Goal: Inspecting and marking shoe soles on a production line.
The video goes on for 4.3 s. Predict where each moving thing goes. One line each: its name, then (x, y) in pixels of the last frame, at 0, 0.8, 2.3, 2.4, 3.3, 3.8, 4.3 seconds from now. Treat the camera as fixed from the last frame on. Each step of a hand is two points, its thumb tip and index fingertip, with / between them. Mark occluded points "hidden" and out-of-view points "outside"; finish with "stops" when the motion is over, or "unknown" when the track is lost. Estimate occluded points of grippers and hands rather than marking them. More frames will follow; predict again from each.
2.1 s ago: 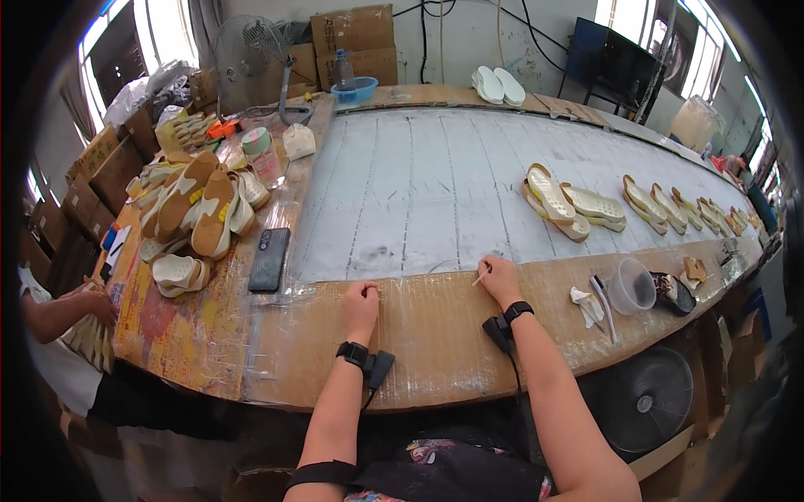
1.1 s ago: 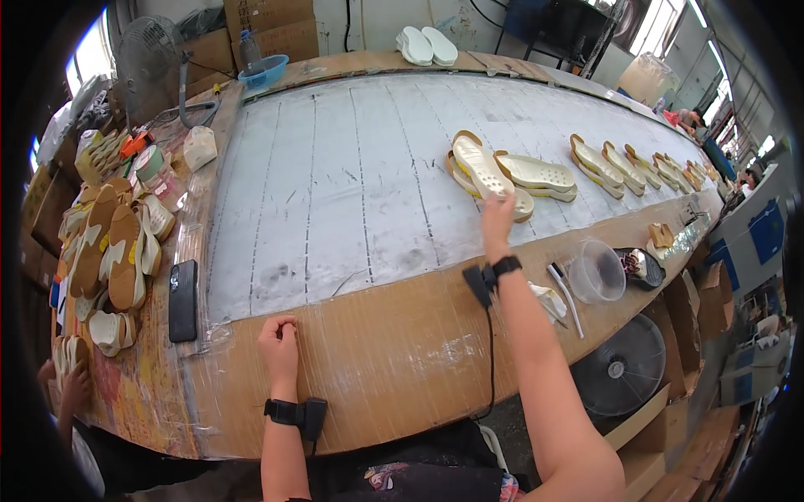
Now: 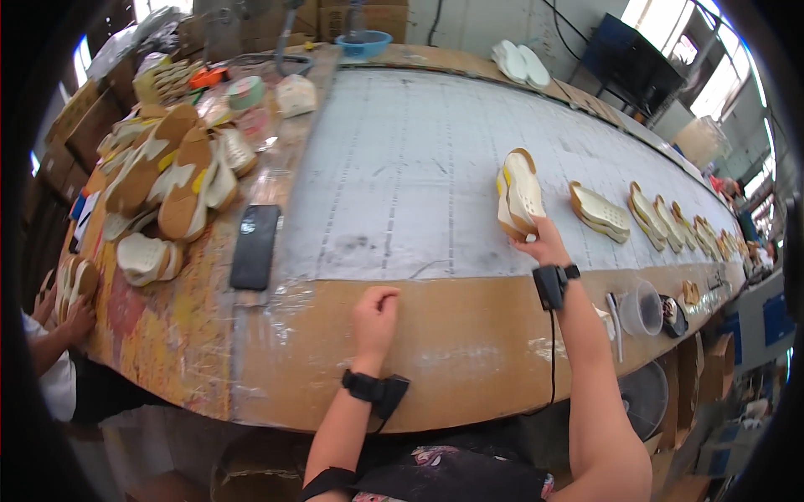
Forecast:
first pair of cream and tan shoe soles: (519, 195) (327, 327) (466, 388) (465, 378) (386, 342) (373, 347) (390, 345)
second pair of cream and tan shoe soles: (601, 212) (601, 212) (601, 212) (601, 212) (601, 212) (565, 208) (556, 202)
left hand: (390, 295)/(394, 293) (340, 330)/(311, 295) (419, 395)/(415, 379) (438, 394)/(420, 368) (357, 349)/(341, 325) (346, 351)/(318, 326) (366, 350)/(333, 322)
right hand: (528, 215)/(524, 212) (415, 385)/(404, 354) (506, 424)/(481, 385) (504, 417)/(482, 380) (548, 241)/(533, 239) (605, 217)/(607, 222) (580, 213)/(578, 214)

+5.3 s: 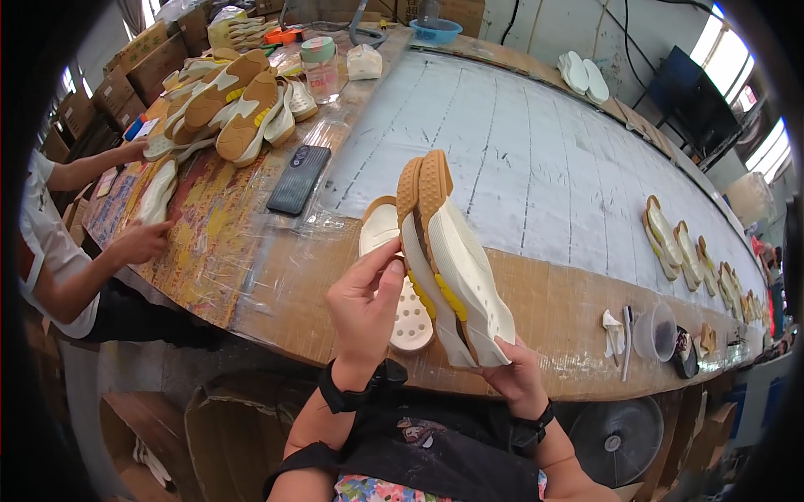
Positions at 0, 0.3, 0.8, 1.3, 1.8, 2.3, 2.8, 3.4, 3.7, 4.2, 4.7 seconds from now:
first pair of cream and tan shoe soles: (397, 276) (397, 276) (397, 276) (389, 281) (383, 284) (387, 289) (249, 199) (181, 81) (181, 81) hidden hidden
second pair of cream and tan shoe soles: (452, 264) (443, 262) (379, 252) (380, 266) (335, 281) (356, 278) (251, 150) (202, 98) (202, 98) hidden hidden
thin pen refill with blue tip: hidden hidden (491, 356) (474, 352) (420, 320) hidden hidden hidden hidden hidden hidden
left hand: (405, 268)/(395, 236) (423, 266)/(391, 228) (354, 261)/(387, 241) (361, 266)/(373, 250) (322, 283)/(347, 278) (327, 282)/(346, 273) (285, 306)/(279, 297) (301, 308)/(300, 303) (295, 314)/(298, 309) (274, 304)/(283, 307) (277, 305)/(283, 317)
right hand: (498, 339)/(482, 312) (488, 339)/(472, 314) (423, 373)/(495, 288) (438, 352)/(452, 298) (394, 314)/(400, 281) (384, 302)/(370, 299) (263, 161)/(255, 160) (345, 160)/(339, 171) (526, 206)/(521, 208) (537, 222)/(531, 221) (535, 225)/(527, 223)

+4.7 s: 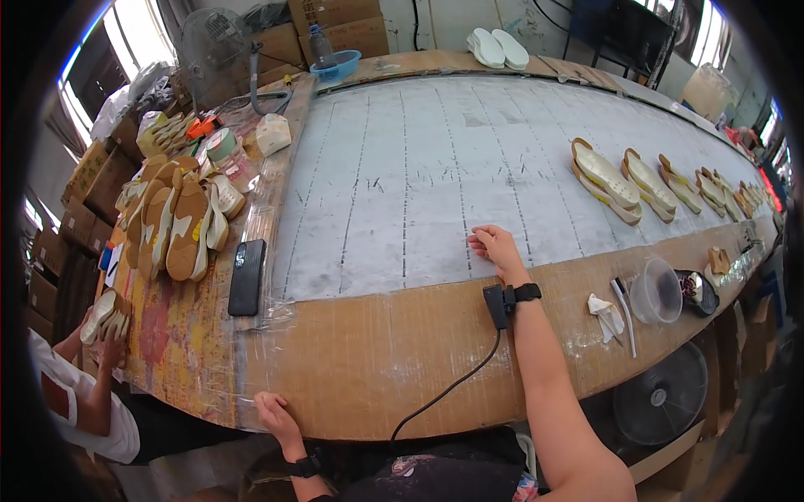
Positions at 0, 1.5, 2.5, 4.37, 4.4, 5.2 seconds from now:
left hand: (265, 394)/(275, 402) (277, 388)/(278, 388) (281, 390)/(281, 389) (291, 398)/(291, 398) (291, 399)/(290, 399) (301, 400)/(298, 401)
right hand: (478, 231)/(472, 232) (481, 222)/(474, 230) (487, 226)/(481, 228) (599, 191)/(599, 192) (615, 189)/(616, 192) (616, 199)/(620, 195)

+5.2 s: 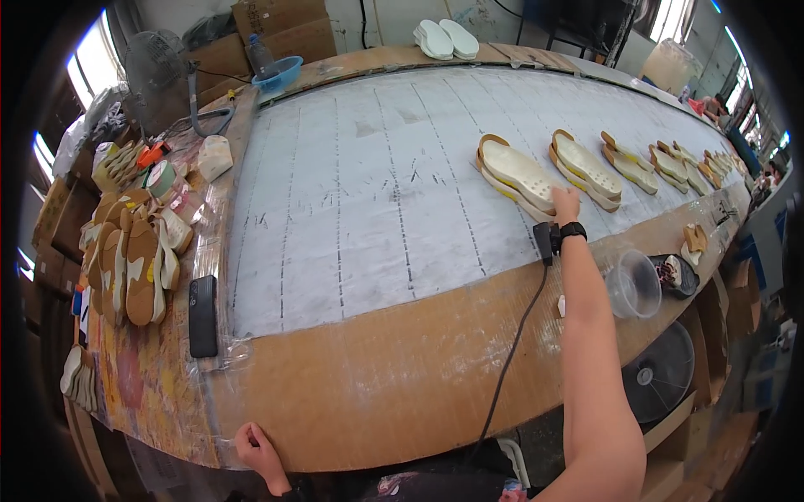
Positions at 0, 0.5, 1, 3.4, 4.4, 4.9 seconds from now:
third pair of cream and tan shoe soles: (518, 177) (396, 233) (311, 398) (283, 412) (299, 404) (304, 405)
fourth pair of cream and tan shoe soles: (585, 169) (585, 169) (585, 169) (585, 169) (569, 172) (561, 171)
thin pen refill with blue tip: hidden hidden (465, 401) (753, 401) hidden hidden
left hand: (253, 427)/(252, 427) (301, 415)/(299, 397) (323, 428)/(289, 392) (266, 418)/(275, 400) (286, 412)/(274, 399) (291, 409)/(277, 395)
right hand: (557, 188)/(562, 183) (453, 266)/(430, 253) (413, 408)/(382, 376) (737, 297)/(726, 261) (598, 187)/(603, 193) (590, 183)/(598, 185)

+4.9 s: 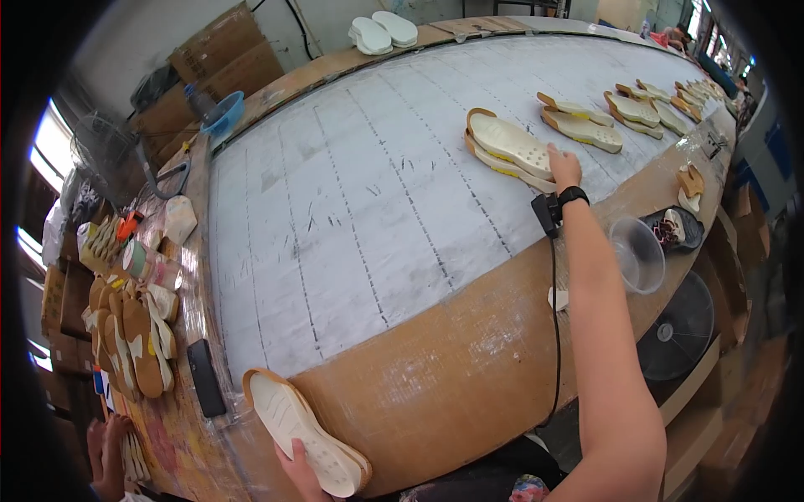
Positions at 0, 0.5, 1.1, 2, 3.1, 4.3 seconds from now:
third pair of cream and tan shoe soles: (306, 432) (311, 434) (311, 433) (274, 472) (316, 427) (193, 460)
fourth pair of cream and tan shoe soles: (511, 149) (514, 155) (437, 181) (348, 372) (297, 421) (175, 402)
left hand: (293, 439)/(281, 428) (300, 441)/(286, 430) (308, 449)/(279, 436) (360, 474)/(272, 460) (274, 458)/(268, 438) (279, 478)/(272, 477)
right hand: (552, 151)/(563, 150) (564, 160)/(567, 159) (472, 208)/(457, 209) (400, 455)/(381, 421) (331, 461)/(316, 426) (178, 453)/(179, 447)

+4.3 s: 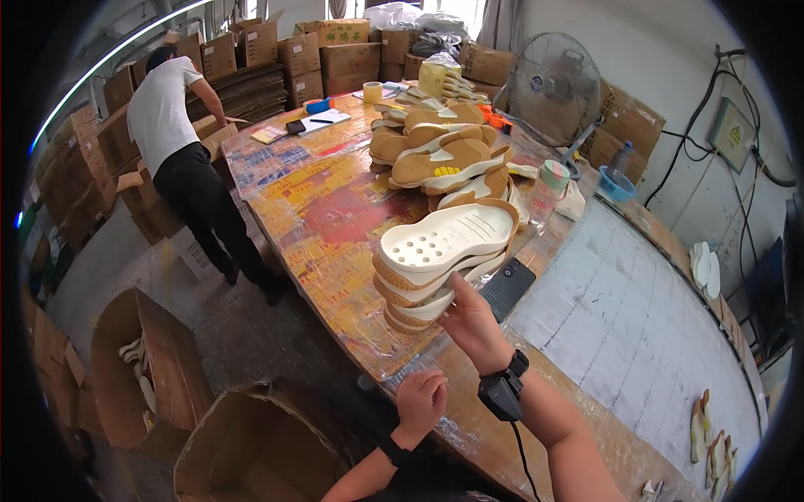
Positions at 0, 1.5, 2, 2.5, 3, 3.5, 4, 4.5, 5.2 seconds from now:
thin pen refill with blue tip: hidden hidden (639, 427) hidden hidden hidden hidden hidden (638, 449)
left hand: (441, 386)/(444, 380) (429, 375)/(431, 372) (418, 374)/(418, 370) (457, 383)/(459, 380) (417, 379)/(420, 376) (424, 380)/(426, 376) (424, 379)/(427, 376) (427, 383)/(431, 380) (417, 377)/(420, 372)
right hand: (455, 279)/(442, 272) (758, 394)/(755, 382) (639, 416)/(638, 409) unknown

